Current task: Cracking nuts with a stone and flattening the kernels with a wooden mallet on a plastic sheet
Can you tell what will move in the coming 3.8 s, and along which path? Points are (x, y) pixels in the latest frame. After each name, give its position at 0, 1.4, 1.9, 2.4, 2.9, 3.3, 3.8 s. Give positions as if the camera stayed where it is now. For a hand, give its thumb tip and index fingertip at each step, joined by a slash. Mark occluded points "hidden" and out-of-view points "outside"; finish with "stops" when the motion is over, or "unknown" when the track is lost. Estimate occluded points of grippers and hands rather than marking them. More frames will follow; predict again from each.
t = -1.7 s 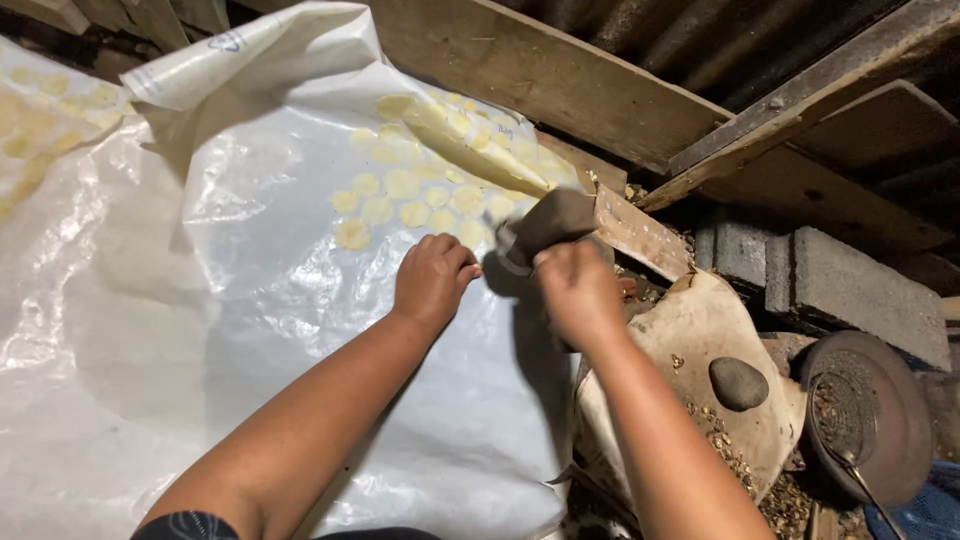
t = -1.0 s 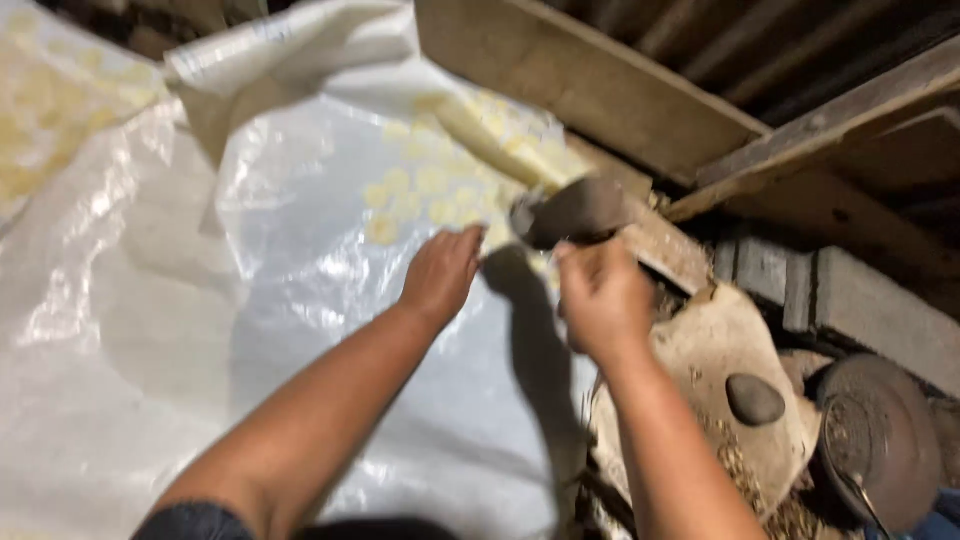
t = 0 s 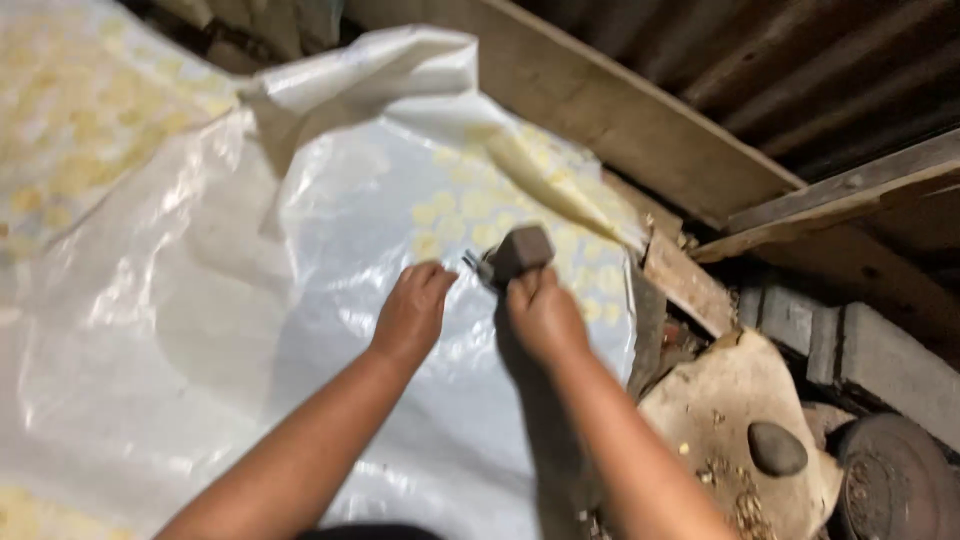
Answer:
square-headed mallet with wooden handle: (521, 261) (491, 255) (527, 219) (467, 272) (542, 197) (449, 256) (465, 180)
left hand: (447, 288)/(454, 281) (427, 289)/(427, 286) (433, 276)/(440, 249) (387, 293)/(394, 282) (412, 289)/(402, 255) (370, 320)/(369, 306) (387, 260)/(377, 226)
right hand: (513, 284)/(534, 288) (486, 281)/(506, 284) (506, 258)/(532, 265) (458, 303)/(487, 299) (479, 267)/(485, 264) (435, 291)/(464, 296) (441, 223)/(460, 234)

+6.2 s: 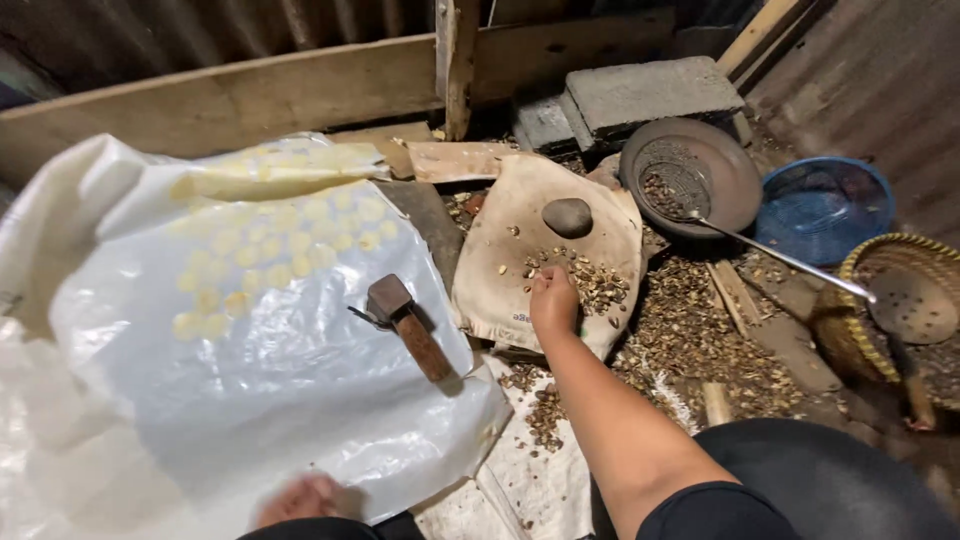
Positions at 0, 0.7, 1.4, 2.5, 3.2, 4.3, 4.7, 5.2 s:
square-headed mallet with wooden handle: (408, 324) (417, 334) (278, 301) (426, 196) (401, 212) (367, 294) stops
right hand: (538, 275)/(542, 277) (525, 266)/(527, 260) (312, 318)/(307, 307) (408, 218)/(425, 227) (389, 237)/(415, 238) (568, 263)/(566, 258) (513, 268)/(508, 266) (372, 304)/(398, 277)

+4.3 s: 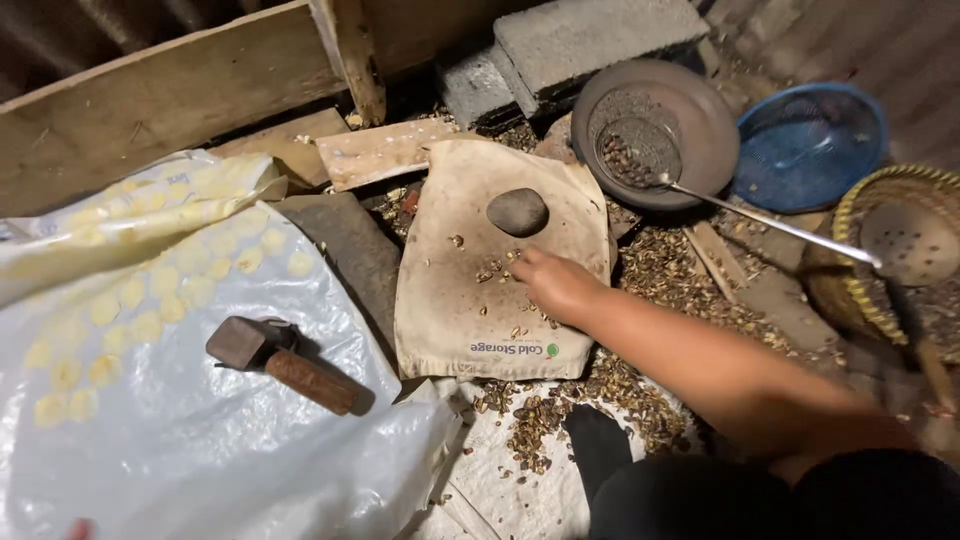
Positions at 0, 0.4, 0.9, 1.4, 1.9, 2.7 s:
square-headed mallet with wooden handle: (285, 364) (285, 364) (285, 364) (235, 310) (179, 284) (271, 275)
left hand: outside/(196, 470) (356, 529)/(373, 486) (173, 441)/(199, 414) (180, 314)/(178, 303) (152, 373)/(129, 361) (150, 383)/(142, 370)
right hand: (524, 279)/(521, 273) (452, 315)/(448, 311) (285, 398)/(314, 352) (240, 343)/(276, 327) (184, 309)/(222, 292) (508, 286)/(517, 277)

